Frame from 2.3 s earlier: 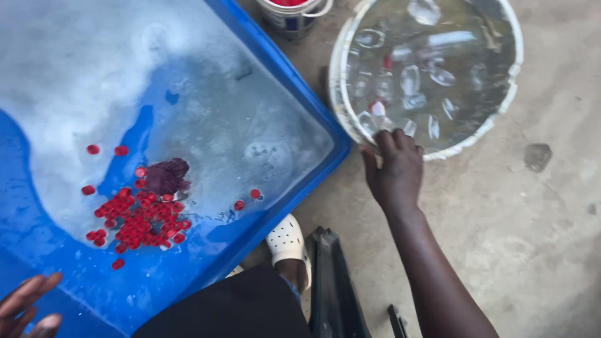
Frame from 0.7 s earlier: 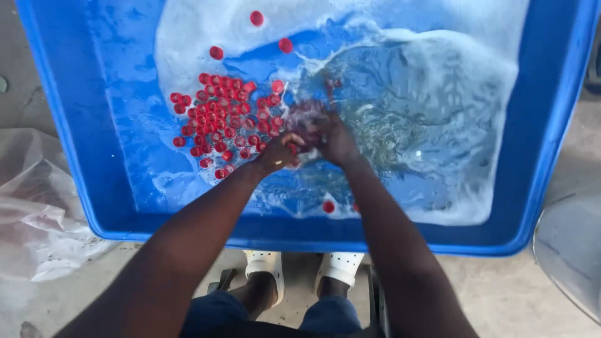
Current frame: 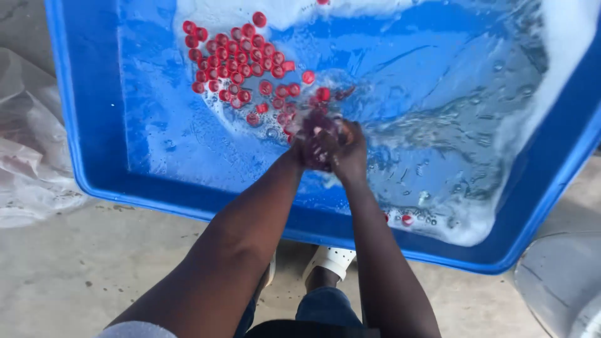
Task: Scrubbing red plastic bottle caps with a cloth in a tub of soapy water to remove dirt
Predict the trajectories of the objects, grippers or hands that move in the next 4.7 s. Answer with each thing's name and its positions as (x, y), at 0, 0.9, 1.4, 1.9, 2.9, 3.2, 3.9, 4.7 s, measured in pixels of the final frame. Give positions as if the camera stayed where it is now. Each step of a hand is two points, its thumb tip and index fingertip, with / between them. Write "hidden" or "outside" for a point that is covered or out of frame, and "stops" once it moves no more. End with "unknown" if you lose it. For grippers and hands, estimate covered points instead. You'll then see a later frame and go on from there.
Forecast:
dark purple cloth: (320, 139) hidden (338, 152) (249, 110) (224, 199) (175, 172) (295, 93) (362, 143)
red plastic bottle cap: hidden (295, 139) (284, 108) (261, 63) (250, 86) (210, 48) (239, 60) (260, 70)
left hand: (318, 121)/(321, 124) (242, 110)/(311, 98) (310, 122)/(298, 68) (248, 51)/(276, 28) (260, 90)/(266, 38) (174, 43)/(225, 5) (291, 70)/(306, 63) (233, 51)/(266, 45)

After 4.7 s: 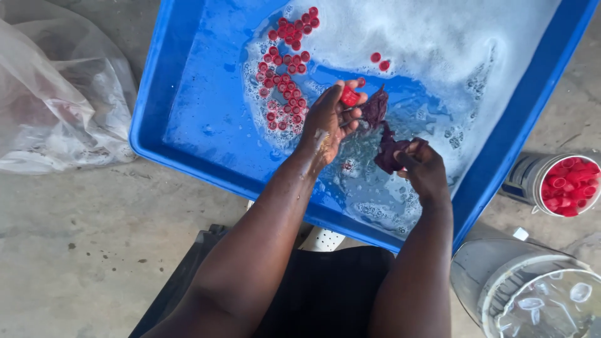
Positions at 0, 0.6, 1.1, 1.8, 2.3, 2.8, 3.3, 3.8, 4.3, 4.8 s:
dark purple cloth: (393, 153) (396, 134) (396, 172) (466, 199) (387, 131) (375, 131) (395, 122) (414, 109) (392, 121) (384, 132)
red plastic bottle cap: (348, 97) (365, 101) (368, 105) (330, 95) hidden hidden hidden (397, 107) (377, 107) (366, 111)
left hand: (339, 83)/(354, 84) (356, 86)/(367, 87) (361, 91)/(368, 89) (323, 98)/(327, 83) (394, 121)/(396, 120) (372, 96)/(375, 93) (391, 121)/(393, 97) (391, 120)/(402, 98) (384, 107)/(389, 91) (380, 109)/(370, 107)
right hand: (398, 151)/(404, 154) (382, 140)/(392, 132) (362, 171)/(375, 160) (576, 280)/outside (423, 131)/(414, 119) (373, 107)/(384, 107) (413, 97)/(412, 103) (410, 101)/(416, 97) (392, 108)/(404, 95) (387, 111)/(394, 106)

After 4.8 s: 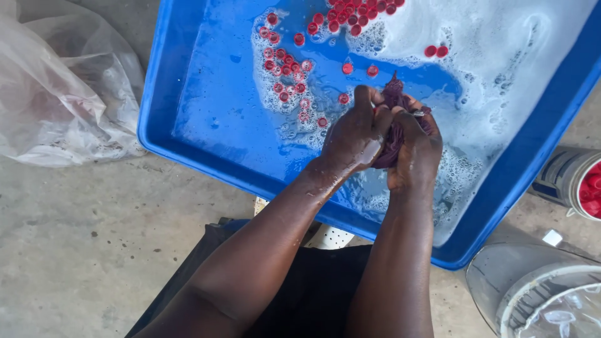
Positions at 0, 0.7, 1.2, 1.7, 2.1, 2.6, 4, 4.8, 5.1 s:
dark purple cloth: (396, 131) (376, 131) (379, 121) (369, 120) (382, 153) (364, 146) (408, 140) (363, 143) (358, 116)
red plastic bottle cap: (376, 108) (354, 116) (349, 91) (370, 98) (391, 105) (367, 101) (374, 112) (354, 79) (397, 116)
left hand: (391, 107)/(382, 104) (369, 88)/(368, 115) (340, 56)/(367, 90) (367, 82)/(386, 77) (394, 109)/(419, 74) (370, 82)/(394, 84) (369, 104)/(380, 109) (345, 77)/(371, 63) (394, 101)/(409, 81)
right hand: (400, 109)/(407, 103) (369, 117)/(375, 98) (384, 103)/(394, 96) (364, 113)/(355, 97) (398, 121)/(390, 113) (368, 120)/(363, 106) (400, 149)/(402, 140) (393, 170)/(442, 117) (395, 98)/(395, 88)

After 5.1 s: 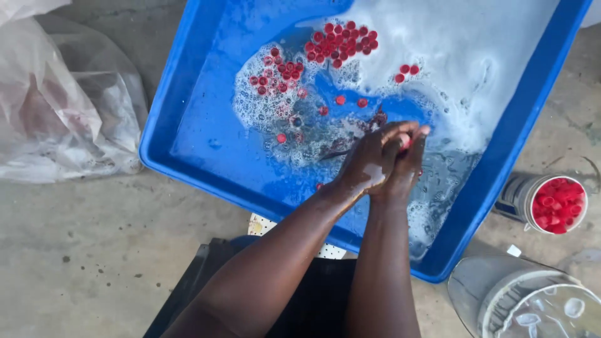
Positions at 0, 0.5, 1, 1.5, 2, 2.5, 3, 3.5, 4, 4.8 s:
dark purple cloth: (371, 141) (375, 136) (410, 147) (402, 140) (384, 142) (401, 139) (403, 138) (411, 134) (413, 142) (404, 139)
red plastic bottle cap: (404, 142) (385, 129) (368, 119) (380, 139) (377, 138) (373, 137) (383, 121) (379, 119) (376, 117) (371, 128)
left hand: (402, 129)/(413, 115) (353, 111)/(360, 127) (367, 105)/(380, 109) (381, 127)/(387, 130) (367, 119)/(367, 141) (374, 133)/(367, 118) (384, 116)/(386, 121) (385, 126)/(391, 124) (368, 108)/(377, 111) (369, 108)/(374, 124)
right hand: (402, 128)/(401, 120) (376, 121)/(390, 112) (428, 134)/(427, 114) (405, 128)/(406, 131) (384, 131)/(388, 143) (400, 125)/(396, 137) (412, 122)/(408, 126) (412, 123)/(411, 129) (430, 125)/(423, 124) (389, 127)/(392, 123)

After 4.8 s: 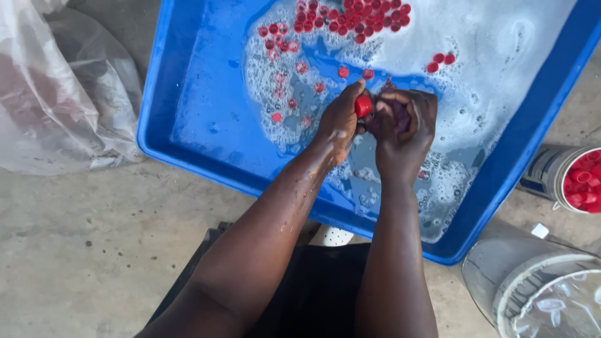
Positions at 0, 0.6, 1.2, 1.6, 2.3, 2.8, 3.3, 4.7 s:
dark purple cloth: (394, 116) (389, 113) (402, 115) (398, 121) (392, 120) (399, 123) (407, 123) (397, 120)
red plastic bottle cap: (362, 105) (357, 103) (360, 105) (353, 102) (378, 92) (390, 92) (370, 90) (385, 92)
left hand: (359, 82)/(367, 100) (368, 83)/(363, 101) (359, 82)/(363, 107) (355, 85)/(364, 96) (375, 86)/(386, 85) (380, 90)/(389, 81) (361, 69)/(390, 77) (383, 92)/(393, 72)
right hand: (378, 103)/(380, 97) (376, 102)/(383, 99) (388, 104)/(399, 100) (383, 105)/(392, 97) (376, 109)/(385, 97) (386, 106)/(392, 102) (398, 98)/(415, 98) (403, 103)/(411, 104)

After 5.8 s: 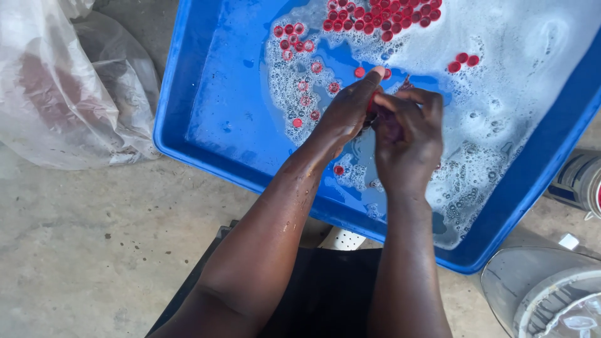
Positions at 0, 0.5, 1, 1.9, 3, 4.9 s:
dark purple cloth: (393, 127) (398, 148) (403, 134) (413, 115) (450, 121) (385, 159)
red plastic bottle cap: (375, 100) (371, 101) (367, 103) (389, 113) (380, 108) hidden
left hand: (377, 73)/(386, 106) (395, 90)/(406, 96) (369, 77)/(382, 95) (385, 87)/(391, 118) (382, 93)/(381, 116) (372, 157)/(366, 154)
right hand: (387, 110)/(379, 102) (400, 129)/(402, 123) (397, 124)/(396, 108) (398, 101)/(401, 99) (489, 113)/(501, 107) (418, 152)/(409, 149)

